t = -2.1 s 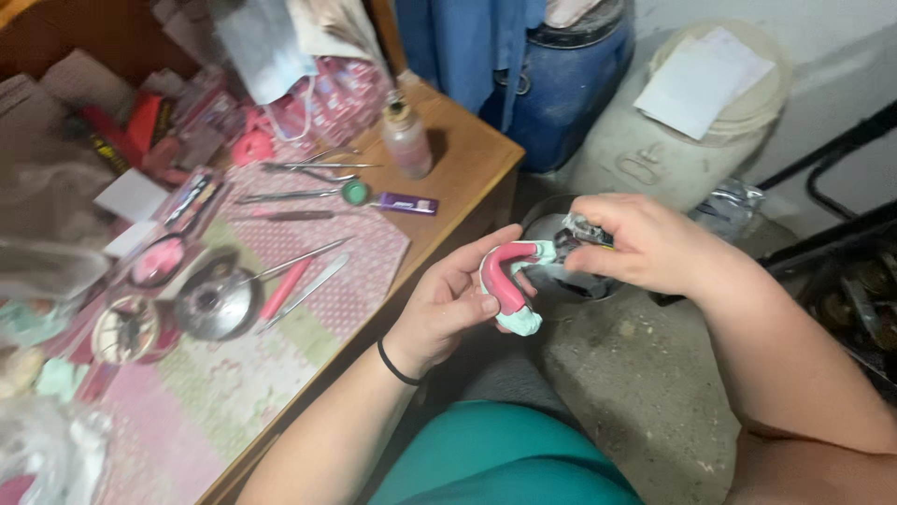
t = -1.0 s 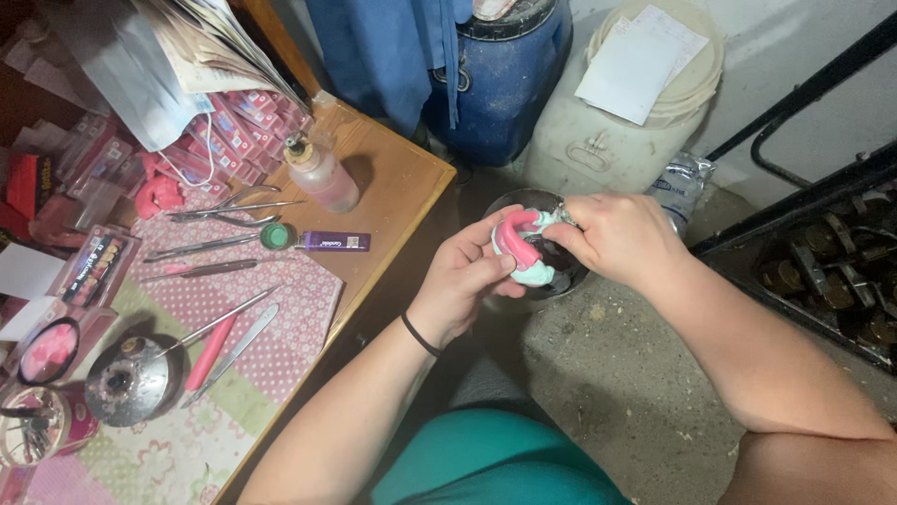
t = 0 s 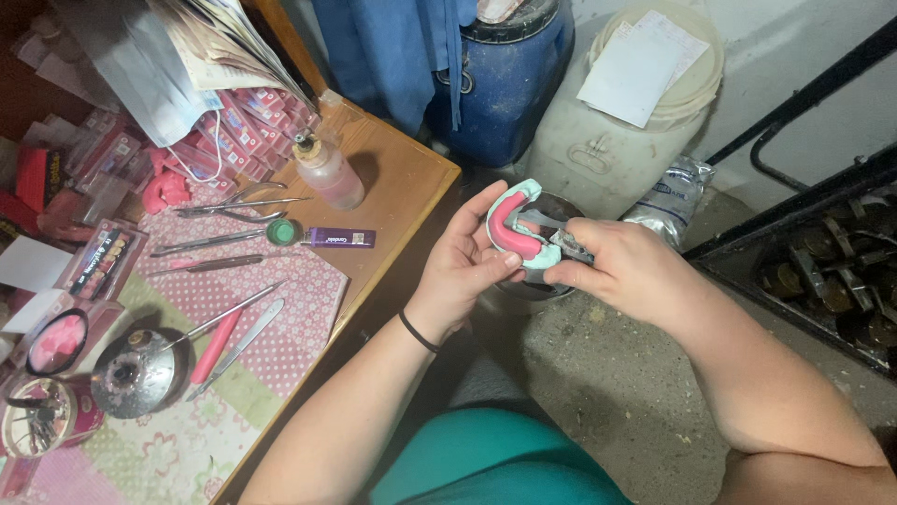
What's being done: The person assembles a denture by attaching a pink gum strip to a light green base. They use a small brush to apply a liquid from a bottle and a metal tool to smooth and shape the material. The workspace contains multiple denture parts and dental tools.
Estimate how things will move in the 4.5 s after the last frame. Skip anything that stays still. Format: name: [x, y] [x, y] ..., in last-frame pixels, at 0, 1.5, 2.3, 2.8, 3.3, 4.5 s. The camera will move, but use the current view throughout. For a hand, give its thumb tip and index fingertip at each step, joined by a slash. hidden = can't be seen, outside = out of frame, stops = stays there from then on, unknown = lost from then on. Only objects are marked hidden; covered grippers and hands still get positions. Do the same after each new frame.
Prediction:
light green dental cast with pink wax rim: [519, 227] [501, 212] [294, 308] outside outside outside
utility knife: [568, 243] [564, 222] [447, 316] [385, 356] [321, 380] hidden
wooden drawer: hidden hidden hidden [335, 334] [356, 361] hidden
plastic torch bottle with pink liquid: [329, 173] [329, 173] [329, 173] [329, 173] [329, 173] [169, 366]
left hand: [520, 259]/[501, 186] [508, 240]/[470, 183] [309, 344]/[242, 259] outside outside outside
right hand: [542, 266]/[585, 260] [552, 229]/[587, 241] [444, 322]/[410, 299] [393, 364]/[374, 355] [361, 432]/[328, 367] [227, 334]/[235, 284]

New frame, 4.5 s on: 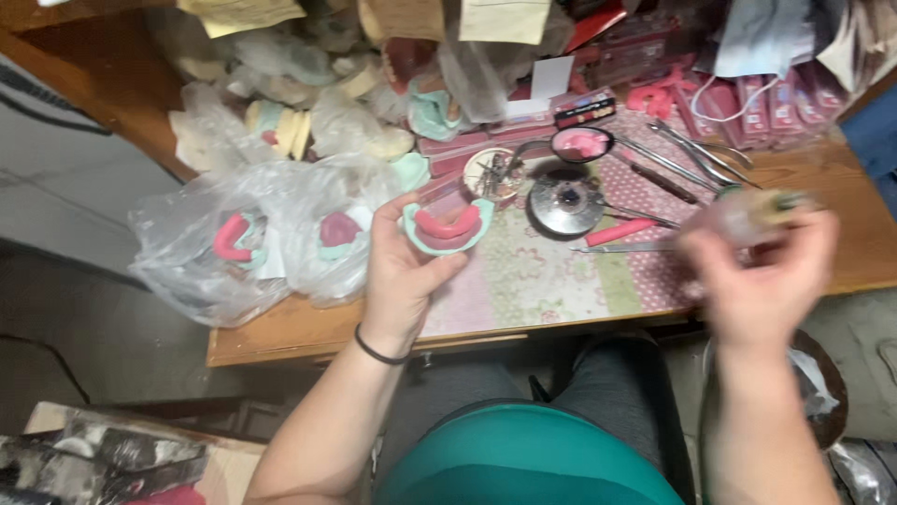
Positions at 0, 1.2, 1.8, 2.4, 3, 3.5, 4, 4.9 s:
light green dental cast with pink wax rim: [447, 226] [436, 226] [443, 227] [437, 225] [434, 222] [436, 222] [444, 226] [393, 214]
plastic torch bottle with pink liquid: [736, 229] [498, 269] [502, 264] [496, 274] [483, 274] [485, 271] [616, 237] [801, 202]
left hand: [465, 260]/[415, 201] [461, 255]/[403, 192] [456, 255]/[408, 187] [459, 257]/[401, 195] [463, 250]/[399, 199] [466, 250]/[402, 197] [466, 257]/[410, 189] [383, 238]/[348, 186]
right hand: [690, 234]/[767, 211] [487, 287]/[521, 247] [488, 282]/[520, 240] [481, 291]/[516, 245] [471, 292]/[503, 253] [475, 290]/[502, 249] [580, 254]/[619, 216] [528, 311]/[525, 266]

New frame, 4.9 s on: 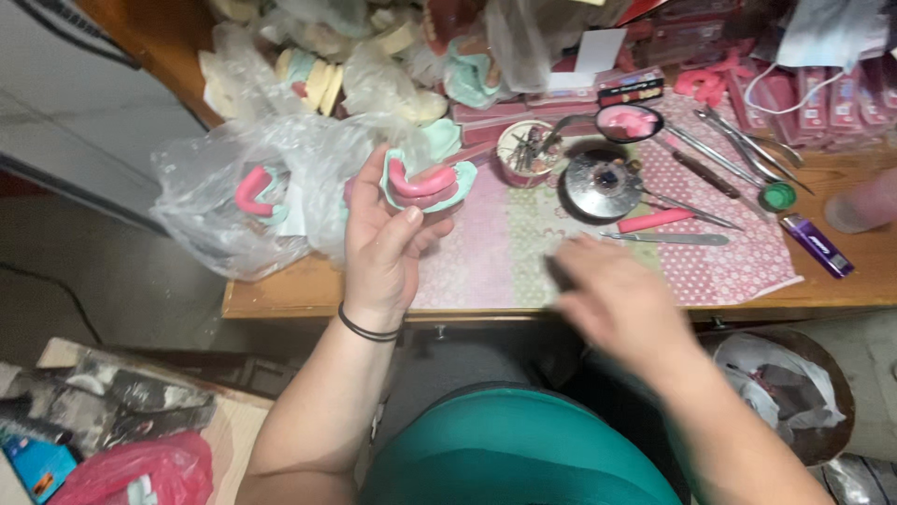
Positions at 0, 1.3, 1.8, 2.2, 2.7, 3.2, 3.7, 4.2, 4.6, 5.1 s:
light green dental cast with pink wax rim: [426, 184] hidden [482, 225] [481, 226] [479, 227] [480, 226] [478, 228] [479, 227] [489, 226] [495, 214]
left hand: [415, 207]/[382, 151] [483, 254]/[508, 196] [449, 244]/[477, 235] [453, 243]/[475, 237] [457, 246]/[476, 240] [457, 245]/[475, 240] [458, 246]/[479, 235] [460, 247]/[479, 238] [472, 249]/[482, 221] [492, 244]/[498, 215]
right hand: [553, 296]/[555, 250] [540, 211]/[525, 200] [538, 241]/[494, 230] [538, 242]/[497, 234] [533, 241]/[496, 237] [529, 245]/[500, 240] [539, 242]/[490, 223] [534, 241]/[491, 228] [557, 238]/[521, 197] [553, 227]/[536, 199]

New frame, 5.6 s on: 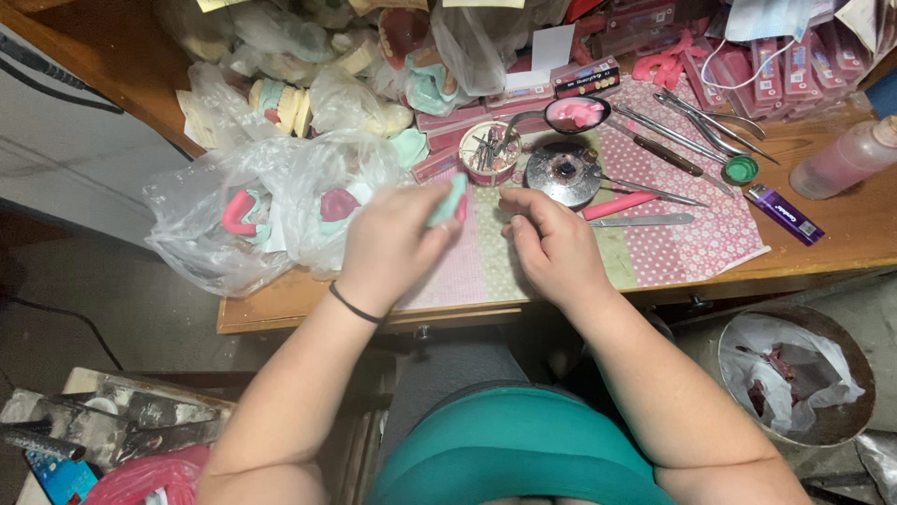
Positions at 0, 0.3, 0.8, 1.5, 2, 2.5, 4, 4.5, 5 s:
light green dental cast with pink wax rim: [450, 203] [468, 206] [473, 219] [486, 225] [474, 223] [484, 259] [479, 222] [478, 222] [512, 234]
left hand: [453, 224]/[451, 186] [449, 215]/[433, 169] [491, 248]/[445, 191] [491, 259]/[441, 176] [446, 234]/[460, 177] [451, 248]/[483, 206] [471, 258]/[440, 183] [477, 261]/[440, 192] [500, 258]/[516, 216]
right hand: [519, 220]/[498, 199] [489, 247]/[498, 193] [512, 229]/[510, 178] [519, 234]/[534, 189] [520, 238]/[533, 205] [486, 240]/[488, 218] [499, 245]/[522, 197] [489, 252]/[516, 183] [519, 259]/[533, 211]

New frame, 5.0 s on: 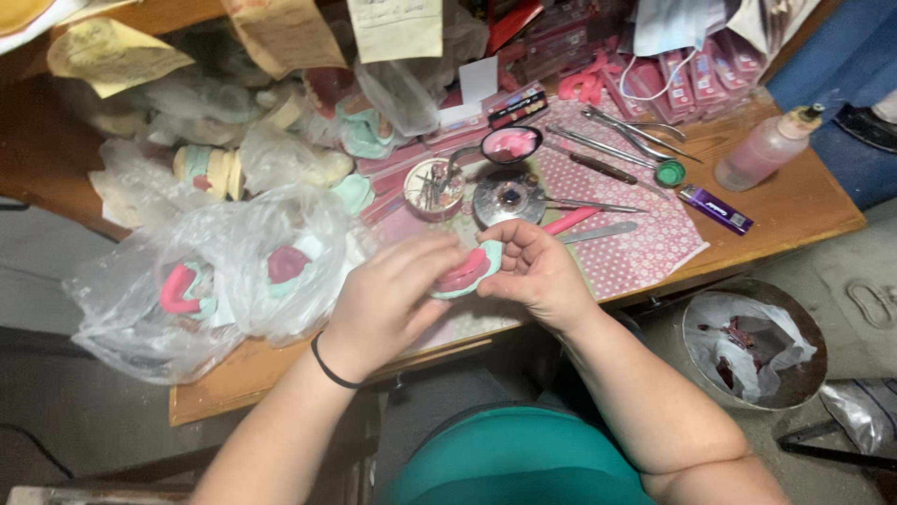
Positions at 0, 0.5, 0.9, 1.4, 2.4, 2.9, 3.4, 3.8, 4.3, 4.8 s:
light green dental cast with pink wax rim: [465, 269] [471, 222] [467, 232] stops
thin metal wax spatula: [596, 206] [578, 199] [581, 197] [629, 192] [575, 215] [583, 197] [578, 188] [577, 187] [586, 179] [572, 172]
left hand: [457, 298]/[466, 255] [459, 242]/[469, 202] [455, 251]/[469, 216] [458, 258]/[473, 227] [456, 253]/[472, 224] [455, 260]/[471, 227] [457, 260]/[468, 224] [455, 254]/[469, 222] stops
right hand: [478, 291]/[484, 240] [590, 204]/[593, 197] [599, 201]/[599, 198] [639, 188]/[616, 169] [547, 219]/[570, 201] [558, 183]/[545, 172] [560, 181]/[555, 178] [579, 174]/[557, 176] [590, 166]/[578, 168] [568, 161]/[553, 160]

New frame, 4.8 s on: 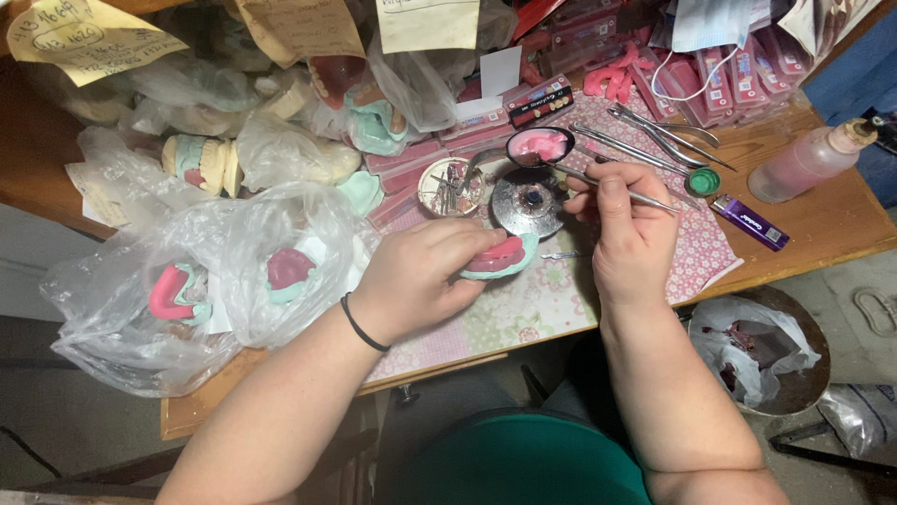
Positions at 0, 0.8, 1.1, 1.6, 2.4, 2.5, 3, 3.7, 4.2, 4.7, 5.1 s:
thin metal wax spatula: [614, 188] [589, 255] [603, 248] [614, 186] [587, 253] [601, 252] [608, 246] [609, 197] [610, 198] [613, 200] [577, 258]
right hand: [609, 175]/[591, 171] [601, 247]/[581, 247] [624, 239]/[604, 239] [615, 173]/[600, 172] [599, 250]/[577, 249] [615, 247]/[594, 247] [621, 240]/[605, 238] [630, 184]/[603, 185] [631, 185]/[604, 187] [633, 187]/[603, 188] [587, 260]/[567, 255]

